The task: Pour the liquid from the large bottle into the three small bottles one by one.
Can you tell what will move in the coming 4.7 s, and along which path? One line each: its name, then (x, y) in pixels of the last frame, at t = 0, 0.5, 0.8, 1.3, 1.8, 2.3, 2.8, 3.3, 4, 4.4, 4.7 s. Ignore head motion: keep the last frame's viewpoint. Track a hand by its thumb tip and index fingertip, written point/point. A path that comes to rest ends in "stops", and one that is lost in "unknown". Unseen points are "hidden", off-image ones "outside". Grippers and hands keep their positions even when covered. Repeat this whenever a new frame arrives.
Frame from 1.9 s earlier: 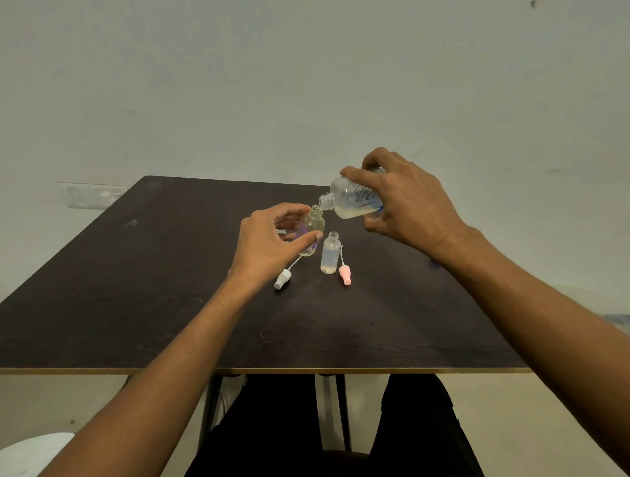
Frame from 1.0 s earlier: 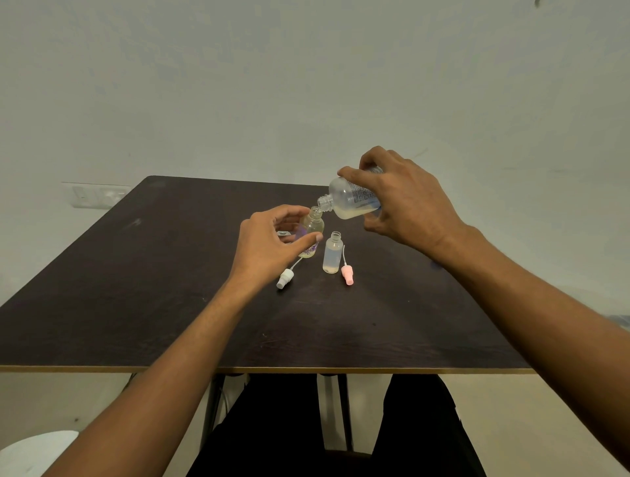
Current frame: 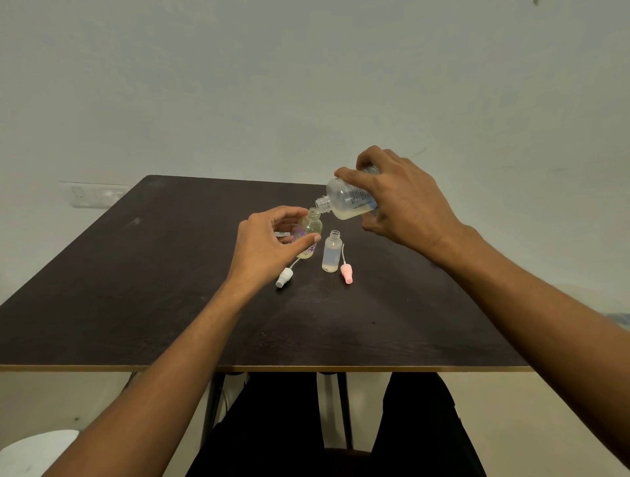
large clear bottle with blue label: (359, 194) (360, 193) (359, 193) (357, 192) (358, 191) (357, 191) (358, 191) (361, 195) (366, 202) (379, 205) (390, 216)
right hand: (367, 212)/(345, 168) (368, 212)/(346, 168) (366, 212)/(344, 168) (366, 210)/(342, 168) (368, 208)/(343, 167) (369, 208)/(342, 168) (371, 208)/(343, 169) (370, 212)/(345, 172) (371, 219)/(353, 177) (369, 219)/(386, 179) (378, 221)/(399, 190)

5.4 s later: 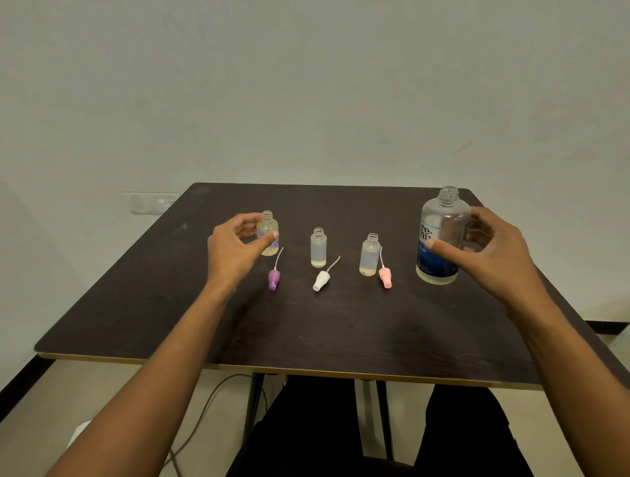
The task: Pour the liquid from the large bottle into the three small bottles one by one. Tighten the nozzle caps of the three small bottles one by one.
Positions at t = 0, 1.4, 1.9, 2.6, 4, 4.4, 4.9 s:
large clear bottle with blue label: (442, 238) (458, 251) (479, 236) (488, 218) (474, 214) stops
small yellowish bottle with purple label: (268, 234) (259, 252) stops
left hand: (277, 235)/(262, 218) (268, 247)/(247, 226) (431, 247)/(418, 200) (483, 238)/(468, 207) (473, 223)/(450, 191) (440, 235)/(423, 202) (387, 249)/(368, 220)
right hand: (432, 243)/(453, 207) (446, 256)/(470, 222) (465, 242)/(491, 210) (478, 221)/(497, 197) (485, 211)/(510, 189) (483, 245)/(501, 215) (424, 279)/(409, 263)

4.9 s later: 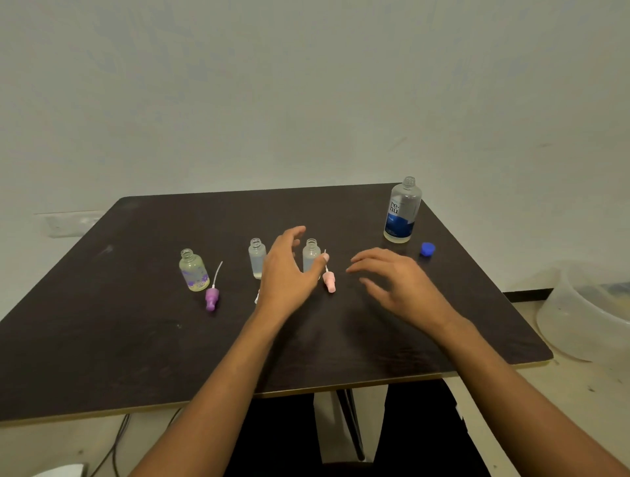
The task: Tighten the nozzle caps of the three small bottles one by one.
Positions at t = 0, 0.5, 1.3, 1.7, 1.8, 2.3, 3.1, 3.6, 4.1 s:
small clear slim bottle: (311, 257) (311, 258) (319, 255) (321, 257) (322, 257) (321, 256) (323, 258) stops
pink spray nozzle cap: (330, 281) (338, 252) (356, 188) (339, 193) (333, 204) (324, 227) (325, 225) (327, 227) (330, 228)
left hand: (325, 255)/(304, 227) (318, 264)/(307, 245) (324, 260)/(313, 240) (327, 261)/(316, 240) (328, 261)/(317, 239) (329, 256)/(318, 234) (329, 256)/(319, 234) (331, 259)/(321, 236) (334, 259)/(325, 238)
right hand: (363, 282)/(348, 267) (337, 288)/(318, 281) (352, 193)/(359, 179) (336, 205)/(341, 188) (331, 215)/(336, 196) (325, 236)/(324, 212) (322, 237)/(319, 225) (318, 231)/(324, 219) (316, 238)/(327, 229)

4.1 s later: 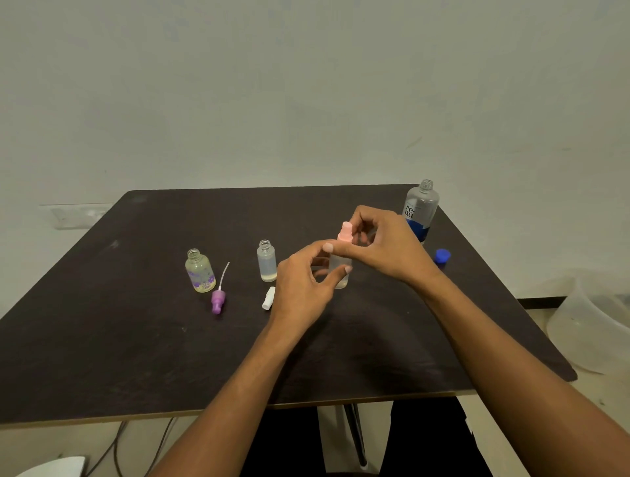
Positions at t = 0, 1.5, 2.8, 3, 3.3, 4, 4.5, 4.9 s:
small clear slim bottle: (341, 266) (345, 267) (335, 208) (334, 201) (334, 202) (327, 205) stops
pink spray nozzle cap: (345, 233) (348, 238) (335, 190) (333, 185) stops
left hand: (347, 266)/(338, 243) (351, 268)/(340, 242) (338, 211)/(331, 200) (336, 206)/(329, 197) (335, 208)/(328, 199) (339, 183)/(323, 167) (302, 224)/(297, 201) (272, 245)/(255, 218)
right hand: (330, 244)/(341, 234) (345, 248)/(338, 230) (352, 205)/(339, 187) (353, 211)/(339, 186) (353, 216)/(338, 188) (357, 198)/(354, 173) (356, 219)/(350, 189) (319, 258)/(306, 237)

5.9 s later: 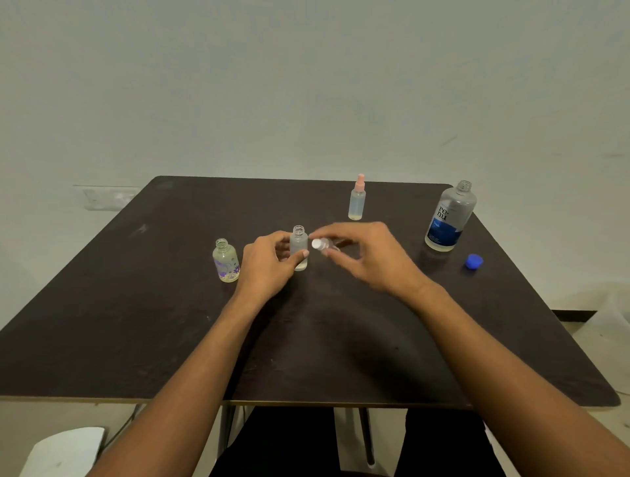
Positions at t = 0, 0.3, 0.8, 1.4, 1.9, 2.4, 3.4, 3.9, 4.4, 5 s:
small clear slim bottle: (299, 248) (323, 246) (345, 252) (346, 251) (350, 249) (352, 247) (353, 249) (353, 250) (353, 253) (337, 242)
white spray nozzle cap: (321, 244) (365, 178) (363, 196) (355, 217) (357, 214) (360, 216) (361, 217) (362, 217) (362, 222) (342, 217)
left hand: (308, 252)/(301, 242) (333, 252)/(324, 234) (352, 258)/(344, 236) (356, 253)/(344, 231) (360, 251)/(349, 228) (361, 251)/(352, 226) (365, 253)/(355, 231) (365, 252)/(355, 232) (363, 256)/(353, 232) (344, 248)/(334, 226)
right hand: (325, 251)/(312, 232) (363, 187)/(366, 165) (364, 204)/(364, 180) (356, 225)/(354, 201) (349, 226)/(355, 203) (348, 228)/(358, 217) (356, 231)/(353, 218) (355, 232)/(351, 219) (347, 231)/(362, 230) (343, 232)/(341, 218)

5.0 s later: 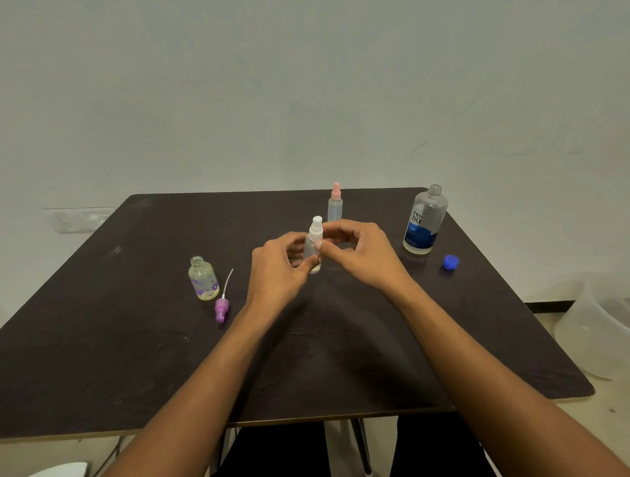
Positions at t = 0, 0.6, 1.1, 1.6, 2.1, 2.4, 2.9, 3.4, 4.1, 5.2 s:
small yellowish bottle with purple label: (203, 278) (203, 278) (203, 278) (203, 278) (203, 278) (203, 278) (202, 278) (201, 278) (211, 271) (282, 261)
small clear slim bottle: (313, 253) (304, 216) (305, 215) (306, 214) (304, 215) (304, 215) (304, 215) (304, 215) (304, 215) hidden
white spray nozzle cap: (316, 227) (304, 196) stops
purple spray nozzle cap: (222, 310) (222, 310) (222, 310) (222, 310) (222, 310) (222, 310) (220, 313) (219, 316) (230, 283) (285, 225)
left hand: (321, 258)/(310, 236) (310, 219)/(302, 207) (310, 217)/(302, 205) (310, 219)/(299, 204) (312, 221)/(300, 205) (303, 242)/(295, 223) (237, 258)/(225, 236) (212, 284)/(194, 263) (223, 275)/(208, 257) (293, 266)/(278, 242)
right hand: (318, 242)/(316, 229) (321, 226)/(309, 205) (323, 225)/(312, 201) (324, 228)/(320, 202) (326, 224)/(325, 197) (326, 243)/(321, 213) (283, 273)/(271, 249) (238, 314)/(207, 312) (236, 284)/(220, 273) (285, 234)/(285, 213)

